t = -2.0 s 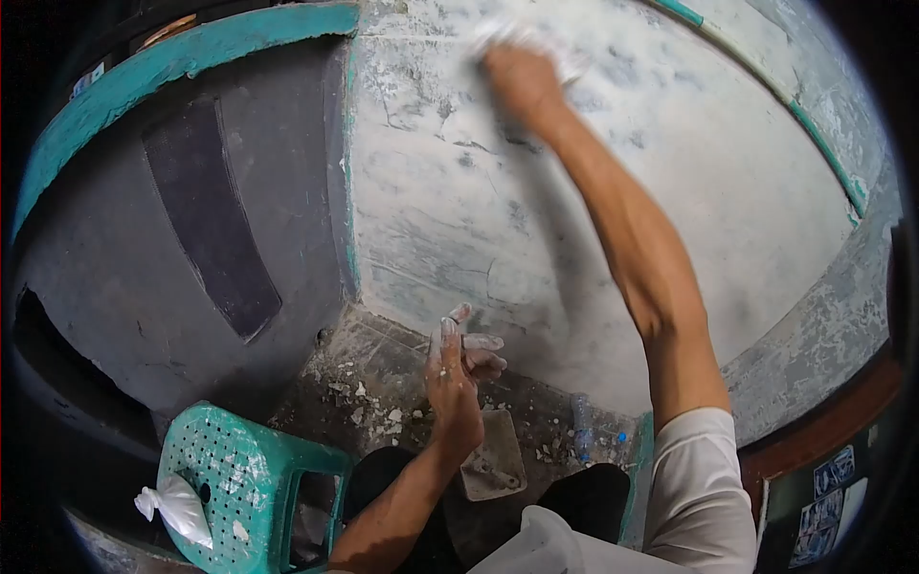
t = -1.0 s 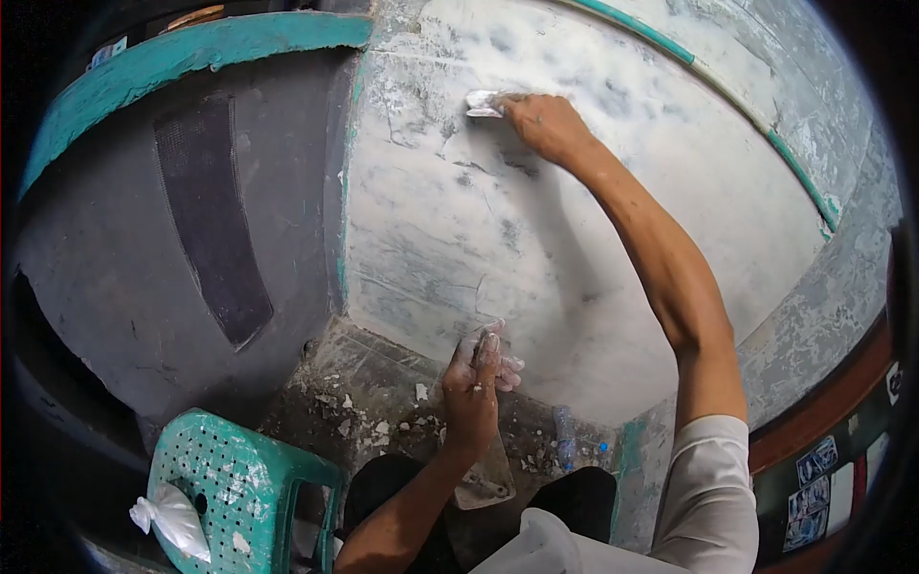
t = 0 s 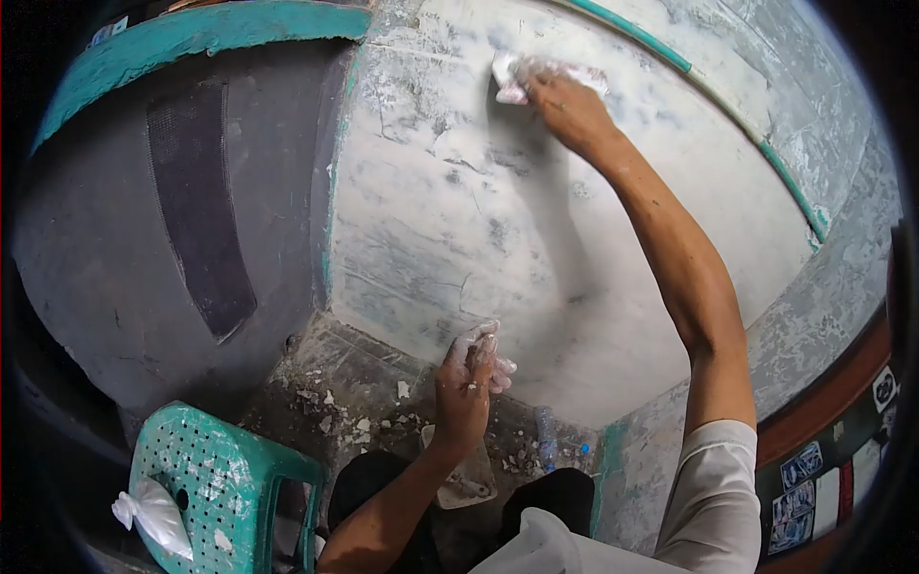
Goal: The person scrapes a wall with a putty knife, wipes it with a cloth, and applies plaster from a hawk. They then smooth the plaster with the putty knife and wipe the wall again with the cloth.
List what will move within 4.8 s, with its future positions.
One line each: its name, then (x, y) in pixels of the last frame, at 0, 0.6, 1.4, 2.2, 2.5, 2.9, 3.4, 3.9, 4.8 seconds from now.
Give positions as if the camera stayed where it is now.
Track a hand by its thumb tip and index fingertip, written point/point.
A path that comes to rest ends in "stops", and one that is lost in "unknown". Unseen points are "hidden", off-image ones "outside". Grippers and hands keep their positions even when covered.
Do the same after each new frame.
red plaster-covered spreader: (549, 77) (571, 43) (520, 284) (558, 320) (794, 266) (569, 232) (794, 292) (748, 337) (675, 344)
left hand: (489, 344)/(496, 331) (502, 350)/(506, 333) (507, 348)/(511, 338) (512, 352)/(505, 335) (520, 353)/(511, 334) (527, 357)/(516, 340) (533, 364)/(522, 346) (542, 370)/(530, 353) (552, 378)/(538, 360)
right hand: (546, 99)/(526, 77) (549, 64)/(545, 47) (526, 289)/(521, 268) (563, 332)/(559, 315) (779, 260)/(782, 261) (563, 234)/(560, 216) (782, 289)/(783, 291) (737, 338)/(740, 336) (683, 360)/(689, 349)

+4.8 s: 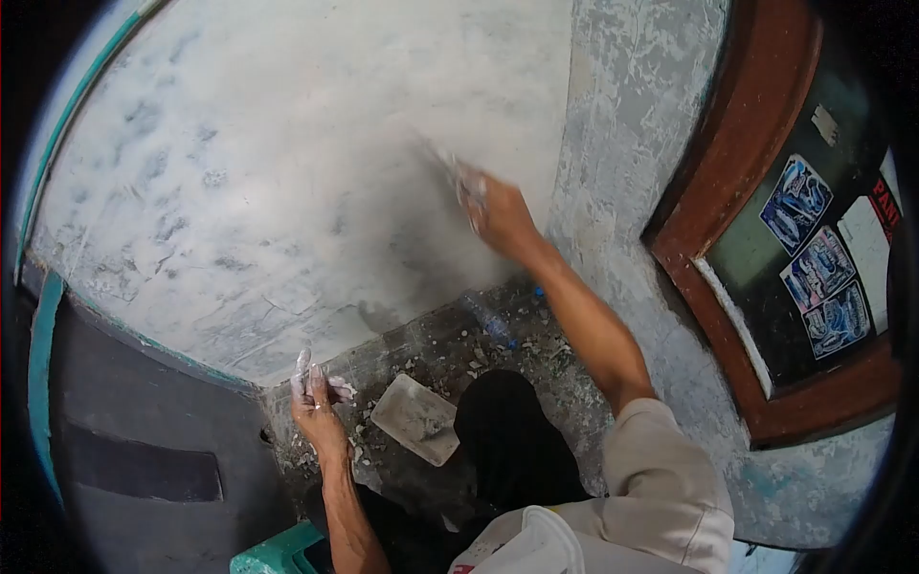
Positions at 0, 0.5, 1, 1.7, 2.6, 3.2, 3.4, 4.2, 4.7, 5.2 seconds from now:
red plaster-covered spreader: (452, 175) (551, 156) (541, 237) (464, 296) (441, 317) (383, 272) (373, 246) (377, 20) (222, 161) (245, 34)
left hand: (316, 370)/(309, 353) (324, 374)/(313, 357) (329, 373)/(316, 358) (355, 359)/(341, 346) (374, 361)/(358, 349) (361, 391)/(341, 367) (384, 441)/(379, 416) (392, 429)/(382, 414) (403, 421)/(395, 401) (412, 419)/(399, 404)
right hand: (483, 180)/(479, 160) (533, 172)/(541, 169) (534, 255)/(534, 245) (481, 314)/(476, 301) (451, 318)/(447, 311) (392, 294)/(383, 278) (414, 268)/(396, 259) (375, 57)/(373, 22) (251, 144)/(245, 127) (246, 45)/(248, 36)

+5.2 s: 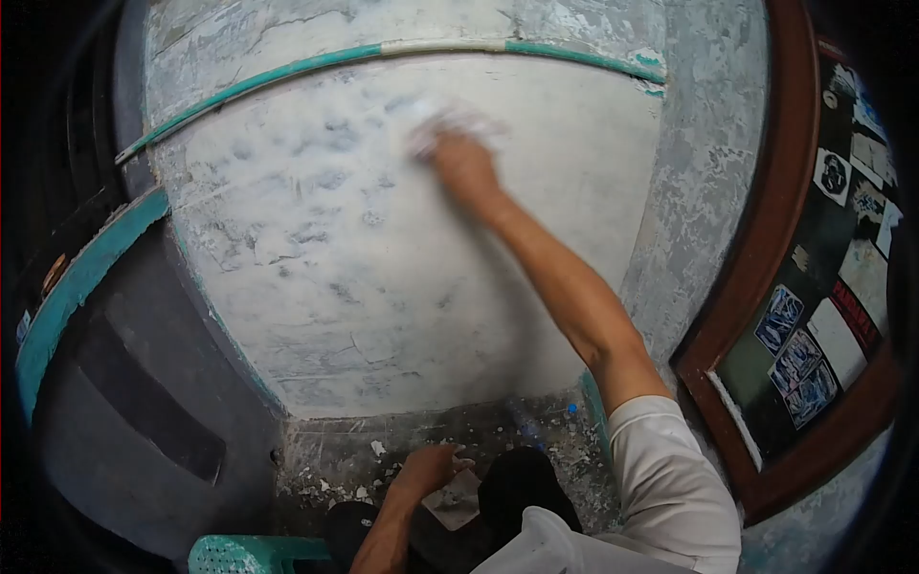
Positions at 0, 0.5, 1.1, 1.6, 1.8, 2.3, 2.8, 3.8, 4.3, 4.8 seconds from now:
red plaster-covered spreader: (457, 129) (564, 18) (558, 30) (564, 14) (597, 52) (559, 86) (546, 32) (558, 16) (613, 40) (636, 100)
right hand: (458, 139)/(456, 131) (593, 13)/(588, 2) (580, 28)/(582, 24) (596, 17)/(593, 11) (596, 59)/(586, 37) (567, 116)/(567, 91) (579, 31)/(570, 28) (573, 26)/(549, 11) (641, 40)/(630, 29) (640, 104)/(636, 100)

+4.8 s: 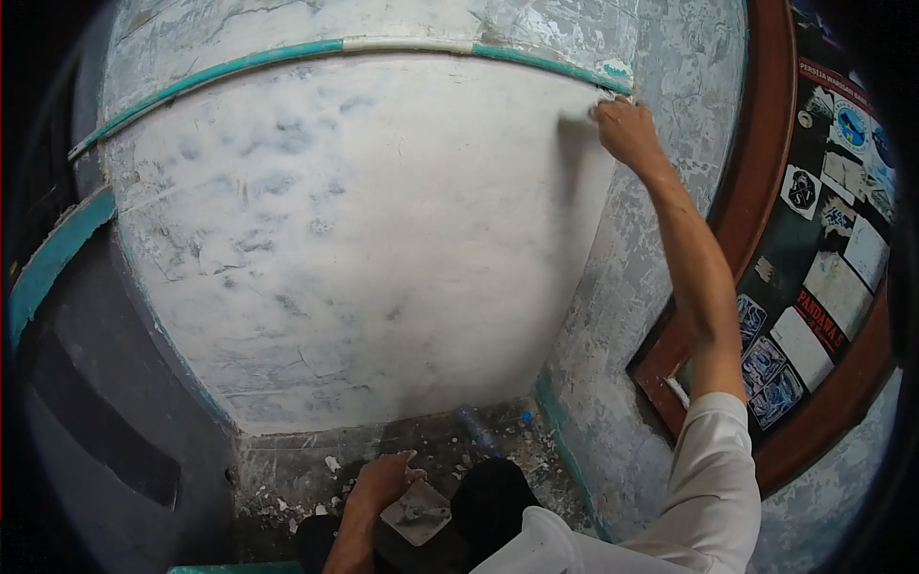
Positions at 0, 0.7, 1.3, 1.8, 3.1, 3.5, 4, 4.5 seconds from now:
red plaster-covered spreader: (603, 110) (502, 23) (601, 67) (625, 88) (554, 131) (500, 93) (275, 224) (402, 113)
right hand: (607, 115)/(603, 110) (516, 25)/(495, 15) (609, 60)/(610, 51) (624, 85)/(629, 82) (550, 138)/(552, 135) (476, 101)/(480, 98) (297, 224)/(294, 216) (390, 146)/(389, 122)

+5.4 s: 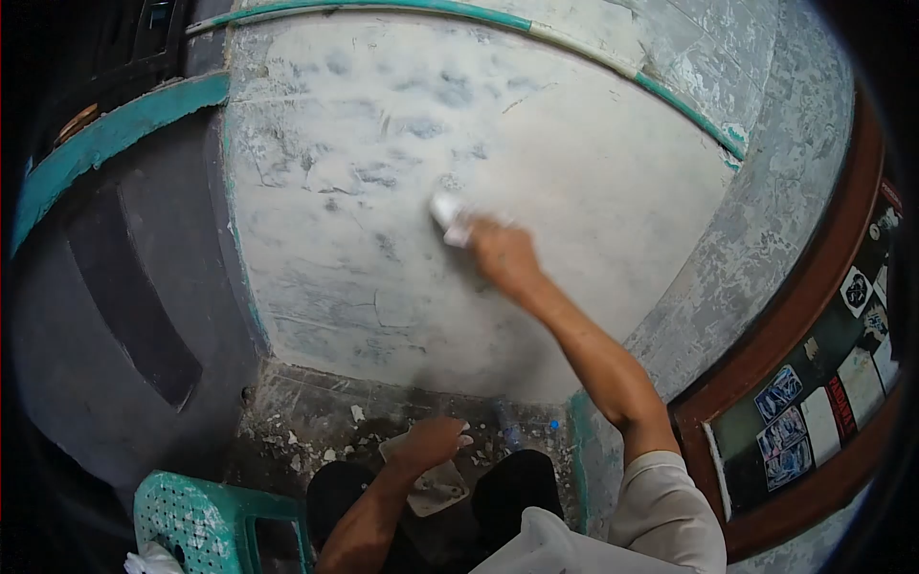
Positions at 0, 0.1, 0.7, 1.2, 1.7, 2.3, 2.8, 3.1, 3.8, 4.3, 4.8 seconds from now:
red plaster-covered spreader: (454, 218) (510, 148) (477, 197) (530, 89) (583, 81) (402, 48) (325, 87) (367, 249) (363, 276) (451, 339) (425, 341)
left hand: (468, 438)/(458, 429) (466, 438)/(456, 428) (465, 442)/(454, 434) (471, 443)/(462, 431) (469, 441)/(461, 433) (462, 441)/(461, 439) (457, 446)/(460, 444) (451, 446)/(455, 445) (445, 468)/(444, 469) (446, 450)/(435, 445) (425, 371)/(424, 359)
right hand: (479, 235)/(473, 221) (527, 177)/(523, 164) (504, 204)/(500, 198) (526, 111)/(527, 108) (574, 105)/(579, 101) (372, 62)/(379, 59) (309, 108)/(308, 97) (361, 273)/(346, 257) (357, 300)/(347, 282) (463, 344)/(461, 348) (487, 375)/(473, 369)

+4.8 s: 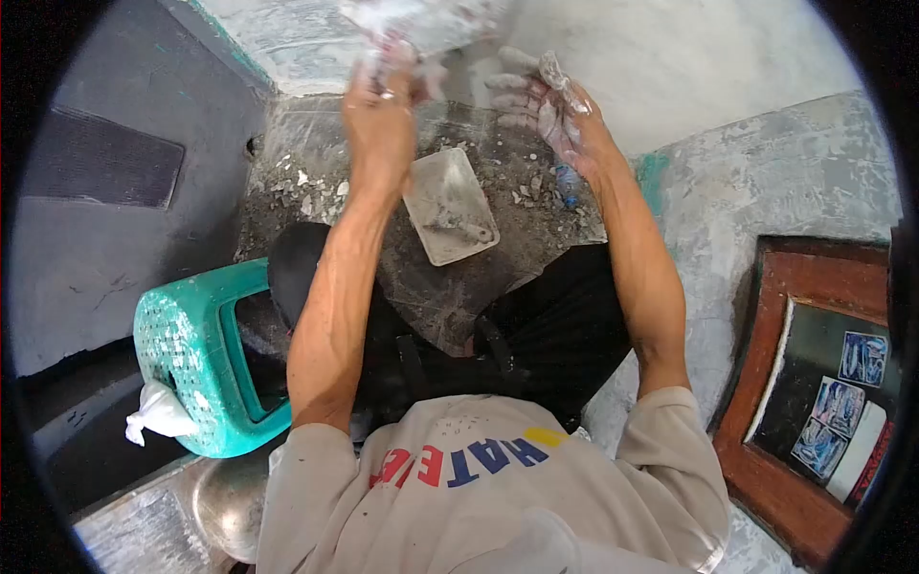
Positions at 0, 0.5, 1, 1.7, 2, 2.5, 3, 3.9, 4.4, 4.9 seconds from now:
red plaster-covered spreader: (424, 17) (306, 30) (277, 16) (403, 15) (420, 29) (349, 28) (387, 40) (408, 53) (414, 47) (332, 33)
metal putty knife: (457, 222) (446, 213) (501, 111) (458, 69) (471, 70) (474, 55) (461, 42) (445, 81) (453, 67) (471, 73)
left hand: (420, 62)/(424, 47) (317, 57)/(324, 46) (294, 54)/(278, 50) (369, 39)/(362, 26) (389, 46)/(387, 31) (319, 35)/(307, 26) (361, 42)/(338, 28) (331, 52)/(317, 40) (382, 50)/(380, 36) (278, 53)/(271, 39)
right hand: (538, 85)/(517, 74) (454, 222)/(454, 217) (502, 115)/(503, 101) (489, 127)/(488, 70) (492, 118)/(495, 65) (515, 114)/(520, 66) (499, 111)/(497, 63) (484, 136)/(479, 84) (490, 120)/(491, 71) (518, 125)/(513, 78)

